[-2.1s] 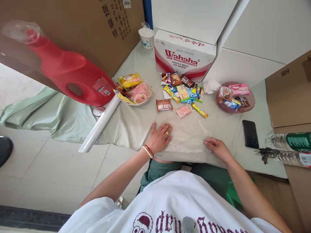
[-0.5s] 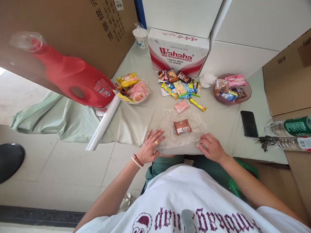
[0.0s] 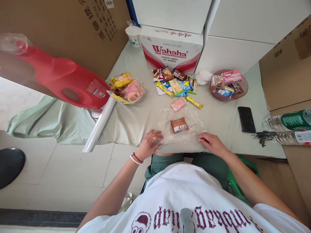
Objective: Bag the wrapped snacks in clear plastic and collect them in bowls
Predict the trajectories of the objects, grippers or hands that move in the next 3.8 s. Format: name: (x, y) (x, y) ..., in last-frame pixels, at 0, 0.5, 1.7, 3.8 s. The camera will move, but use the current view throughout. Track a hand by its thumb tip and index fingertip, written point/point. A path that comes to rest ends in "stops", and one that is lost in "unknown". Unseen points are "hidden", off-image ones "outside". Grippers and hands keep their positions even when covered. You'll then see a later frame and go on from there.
clear plastic sheet: (180, 131) (179, 120) (179, 129) hidden
left hand: (160, 142)/(162, 142) (149, 120)/(148, 113) (170, 125)/(170, 125) (163, 134)/(166, 130)
right hand: (199, 139)/(198, 141) (198, 108)/(197, 106) (185, 133)/(176, 133) unknown

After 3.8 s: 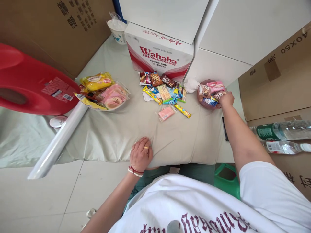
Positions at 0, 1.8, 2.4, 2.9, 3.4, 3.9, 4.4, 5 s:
clear plastic sheet: hidden hidden (175, 134) (154, 136) (150, 129) (144, 128) (163, 133) (177, 146)
crumpled wad of plastic: (191, 85) hidden (172, 114) (164, 124) (191, 85) (193, 84) stops
left hand: (148, 147)/(153, 141) (149, 148)/(153, 144) (172, 148)/(162, 125) (143, 134)/(148, 136) (144, 130)/(147, 131) (148, 134)/(147, 138) (150, 139)/(151, 143) (165, 143)/(163, 140)

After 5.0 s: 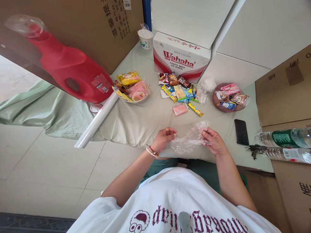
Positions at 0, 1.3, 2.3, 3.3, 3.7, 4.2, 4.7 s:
clear plastic sheet: (189, 138) (182, 139) (180, 135) (175, 123) (173, 124) (171, 128) (173, 134)
brown and orange snack packet: (173, 79) (173, 79) (173, 79) (173, 79) (174, 77) (173, 130) (173, 130)
left hand: (178, 134)/(176, 132) (176, 141)/(178, 144) (172, 132)/(173, 124) (161, 129)/(159, 121) (160, 128)/(160, 121) (158, 134)/(158, 125) (163, 140)/(166, 133)
right hand: (202, 133)/(200, 133) (190, 144)/(182, 140) (195, 144)/(190, 137) (187, 104)/(187, 106) (176, 77)/(178, 80) (179, 134)/(175, 135) (186, 148)/(181, 147)

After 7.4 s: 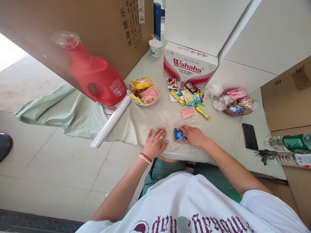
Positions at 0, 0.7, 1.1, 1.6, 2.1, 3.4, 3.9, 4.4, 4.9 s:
clear plastic sheet: (182, 138) (183, 137) (182, 135) (181, 126) (182, 124) (178, 128) (188, 130) (182, 124) (177, 123)
blue snack packet: (180, 134) (183, 132) (183, 132) (183, 132) (185, 130) (178, 128) (182, 126) (181, 124) (203, 118)
left hand: (167, 141)/(168, 131) (157, 143)/(167, 136) (167, 149)/(168, 140) (151, 134)/(150, 130) (178, 134)/(185, 128) (166, 130)/(168, 129) (184, 140)/(188, 129) (184, 140)/(188, 134) (169, 134)/(171, 136)
right hand: (184, 140)/(180, 130) (194, 155)/(191, 143) (197, 135)/(193, 136) (193, 123)/(194, 124) (180, 116)/(178, 115) (177, 136)/(174, 137) (198, 135)/(195, 131) (186, 120)/(186, 122) (170, 126)/(174, 123)

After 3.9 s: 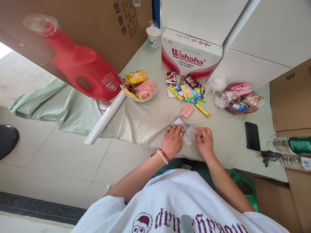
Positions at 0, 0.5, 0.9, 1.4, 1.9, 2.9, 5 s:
clear plastic sheet: (184, 129) (178, 122) (170, 123) (230, 111) (235, 105) (245, 97) (245, 97)
clear plastic sheet: (224, 100) (224, 100) (224, 100) (224, 100) (224, 100) (191, 137) (179, 148)
blue snack packet: (179, 124) (177, 122) (201, 117) (229, 111) (235, 106) (245, 97) (245, 97)
left hand: (180, 139)/(185, 127) (181, 139)/(185, 132) (165, 132)/(167, 134) (163, 132)/(165, 132) (164, 132)/(166, 131) (194, 146)/(191, 128) (178, 136)/(174, 141)
right hand: (195, 134)/(193, 130) (183, 118)/(183, 120) (166, 124)/(171, 121) (234, 110)/(233, 104) unknown

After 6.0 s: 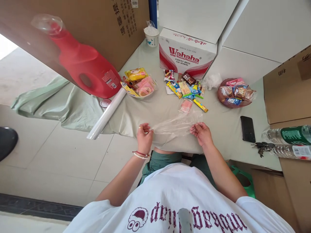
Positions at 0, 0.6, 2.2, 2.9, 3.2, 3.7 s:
clear plastic sheet: (174, 126) (184, 132) (181, 130) (181, 129) (181, 135) (181, 135)
dark brown snack packet: (189, 79) (189, 79) (188, 73) (179, 89) (176, 124) (179, 127)
right hand: (194, 122)/(196, 126) (200, 125)/(201, 126) (190, 81)/(195, 79) (186, 95)/(188, 89) (181, 133)/(181, 126) (181, 133)/(182, 128)

